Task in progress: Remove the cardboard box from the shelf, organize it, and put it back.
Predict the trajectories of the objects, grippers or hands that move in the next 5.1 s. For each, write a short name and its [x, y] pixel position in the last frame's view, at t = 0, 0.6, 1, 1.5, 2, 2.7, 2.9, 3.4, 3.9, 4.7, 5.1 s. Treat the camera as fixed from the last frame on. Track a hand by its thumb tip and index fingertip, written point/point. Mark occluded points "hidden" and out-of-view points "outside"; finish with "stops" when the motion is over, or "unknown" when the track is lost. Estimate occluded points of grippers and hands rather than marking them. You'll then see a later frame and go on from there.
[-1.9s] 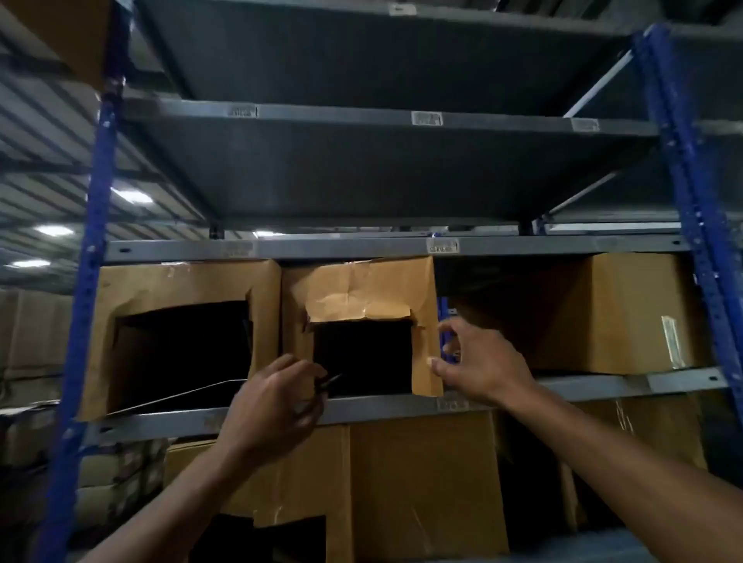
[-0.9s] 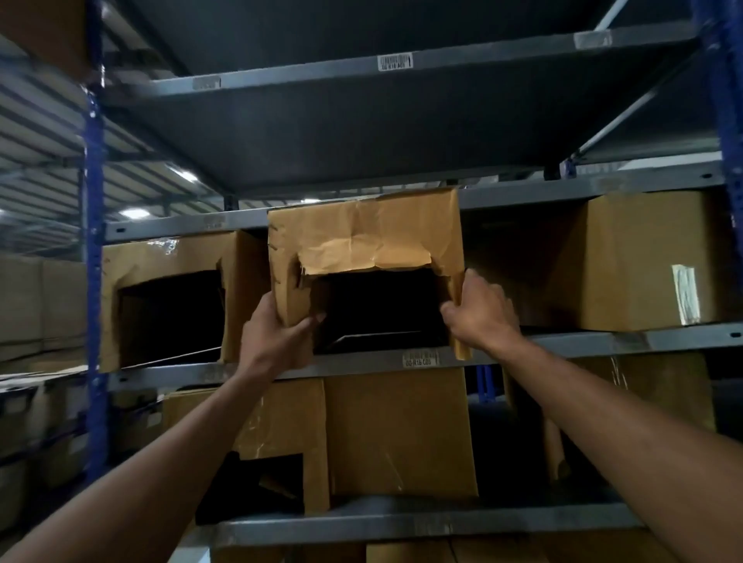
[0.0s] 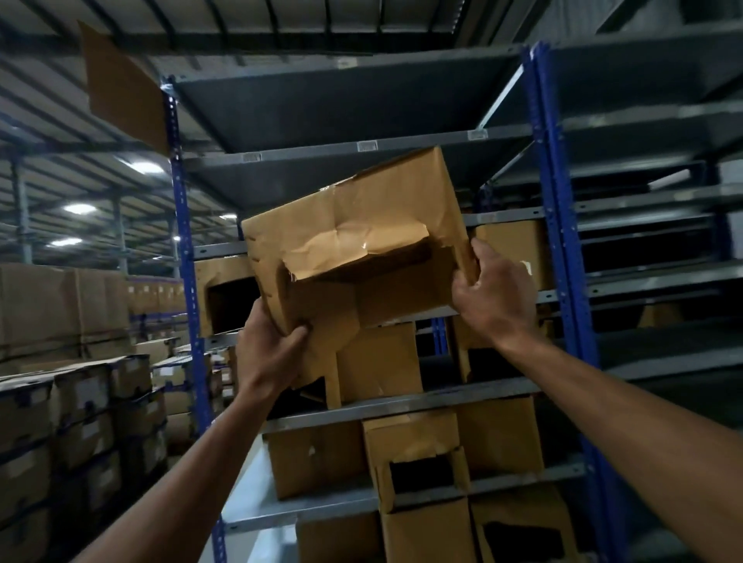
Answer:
cardboard bin box with torn cutout: [362, 261] outside hidden outside outside [475, 294] [437, 293] [410, 269] [420, 287] [409, 276] [410, 275]
left hand: [311, 322]/[283, 300] [365, 550]/[314, 492] outside outside outside [373, 270]/[373, 287] [350, 272]/[351, 277] [332, 251]/[333, 252] [349, 287]/[343, 273] [388, 298]/[379, 302] [365, 329]/[359, 325]
right hand: [456, 270]/[460, 270] [609, 517]/[585, 505] outside outside outside [569, 249]/[559, 259] [503, 246]/[493, 258] [473, 219]/[467, 227] [496, 243]/[490, 251] [408, 327]/[418, 299] [398, 329]/[412, 303]

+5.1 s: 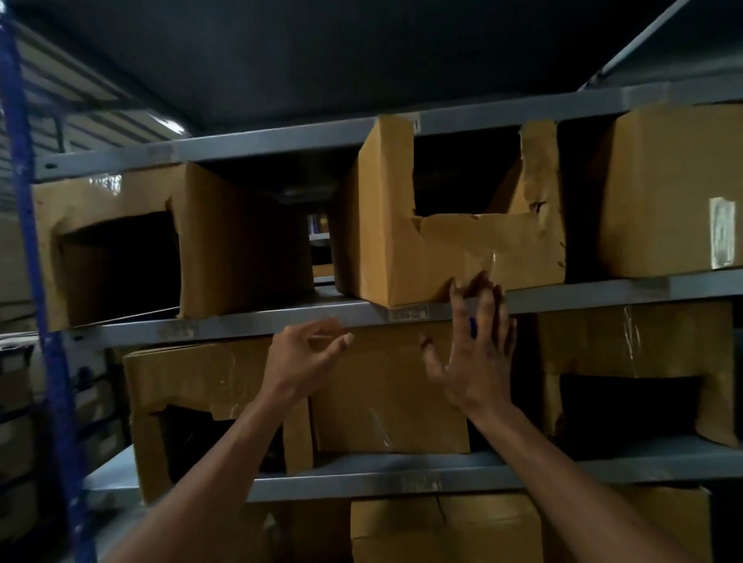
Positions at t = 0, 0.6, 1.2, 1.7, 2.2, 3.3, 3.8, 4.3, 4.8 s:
cardboard bin box with torn cutout: [459, 221] [413, 231] stops
cardboard bin box with wide cutout: [157, 246] [157, 246] [157, 246] [148, 250] outside hidden hidden hidden hidden
left hand: [353, 336]/[344, 324] [126, 326]/[134, 320] [56, 280]/[30, 257] [66, 294]/[42, 266] outside unknown
right hand: [425, 338]/[461, 283] [242, 347]/[250, 329] [166, 264]/[220, 224] [180, 262]/[186, 270] [51, 253]/[45, 281] unknown

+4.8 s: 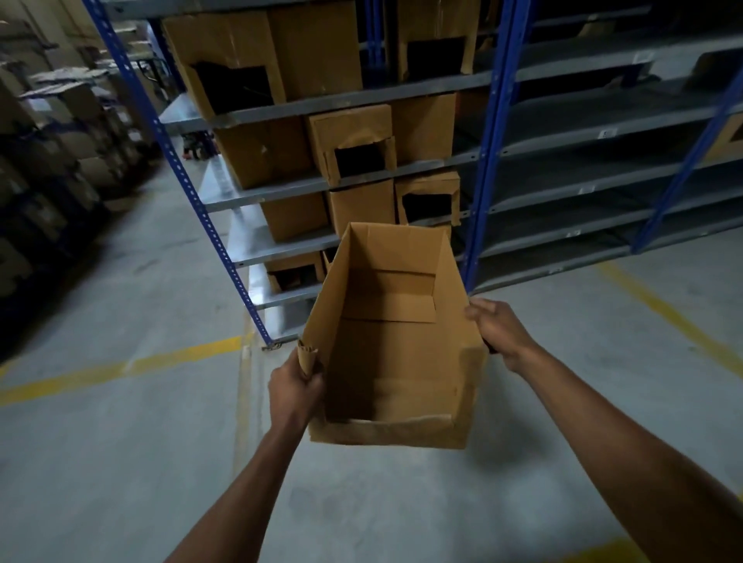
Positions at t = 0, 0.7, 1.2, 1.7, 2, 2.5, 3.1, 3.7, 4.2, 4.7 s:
cardboard bin box with wide cutout: [392, 342] [320, 138] outside outside outside outside outside outside stops
left hand: [317, 369]/[318, 358] [167, 108]/[180, 113] outside outside outside [166, 9]/outside [148, 3]/outside [172, 28]/[143, 9] [370, 44]/[372, 49] outside
right hand: [463, 308]/[453, 311] [392, 90]/[411, 62] outside outside outside outside outside [239, 11]/outside [399, 36]/[396, 35] outside

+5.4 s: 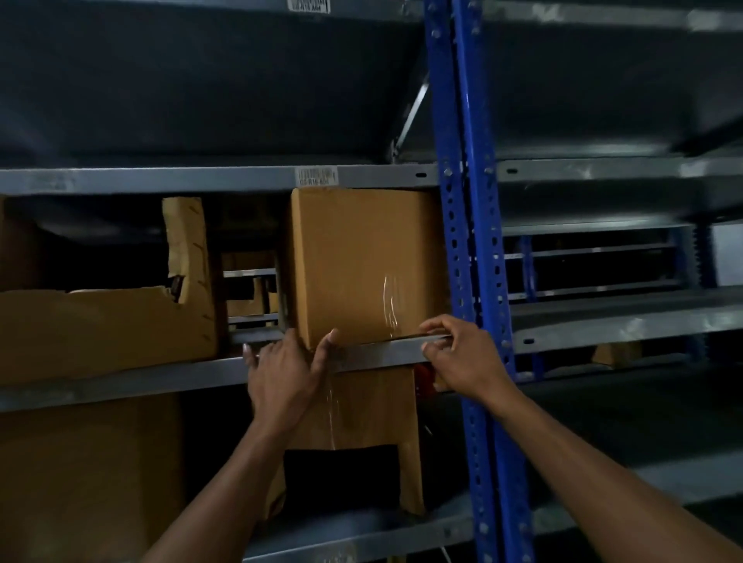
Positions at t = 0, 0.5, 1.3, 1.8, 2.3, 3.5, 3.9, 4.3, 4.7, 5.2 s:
cardboard bin box with square cutout: [369, 267] [333, 267] [339, 266] [318, 287] outside hidden hidden hidden hidden hidden
left hand: [331, 327]/[303, 337] [273, 339]/[252, 332] [232, 247]/[207, 231] unknown
right hand: [423, 341]/[421, 324] [405, 318]/[437, 277] [396, 198]/[408, 225] unknown

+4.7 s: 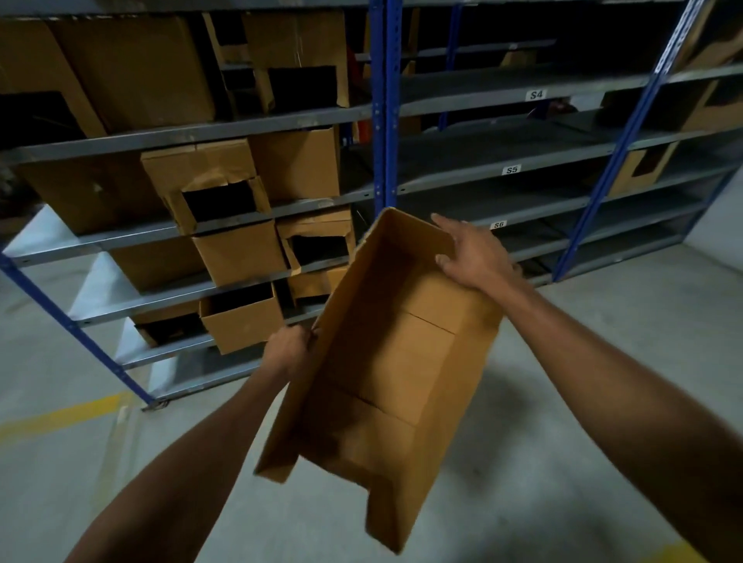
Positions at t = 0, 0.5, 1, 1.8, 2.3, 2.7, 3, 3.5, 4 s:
cardboard bin box with square cutout: [389, 371] [348, 342] [301, 210] outside outside outside outside outside outside
left hand: [318, 334]/[313, 349] [261, 307]/[260, 331] [189, 136]/[192, 129] outside outside outside outside outside [209, 25]/outside
right hand: [435, 259]/[435, 213] [406, 371]/[429, 336] [391, 179]/[382, 182] outside outside outside outside outside [259, 1]/outside

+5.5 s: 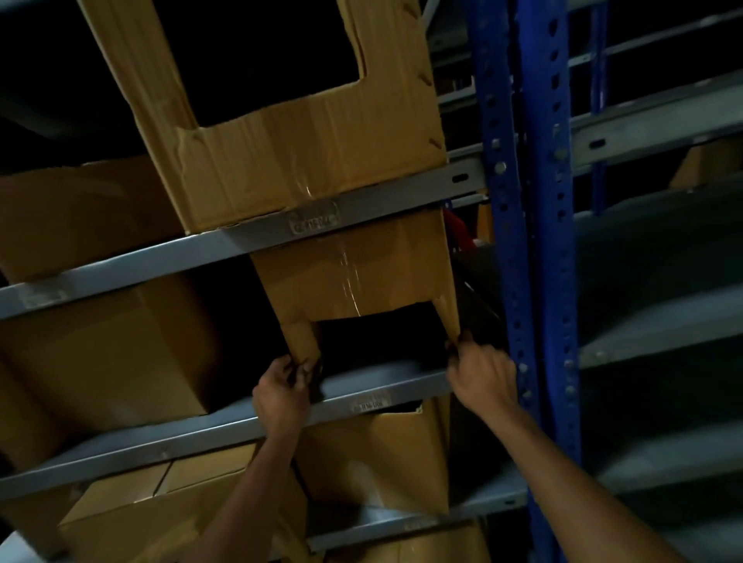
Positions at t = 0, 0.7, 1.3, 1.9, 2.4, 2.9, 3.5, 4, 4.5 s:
taped cardboard bin box with cutout: [362, 300] [379, 371] outside hidden hidden hidden hidden hidden hidden
left hand: [302, 369]/[292, 361] outside unknown
right hand: [452, 347]/[461, 353] [574, 557]/outside unknown

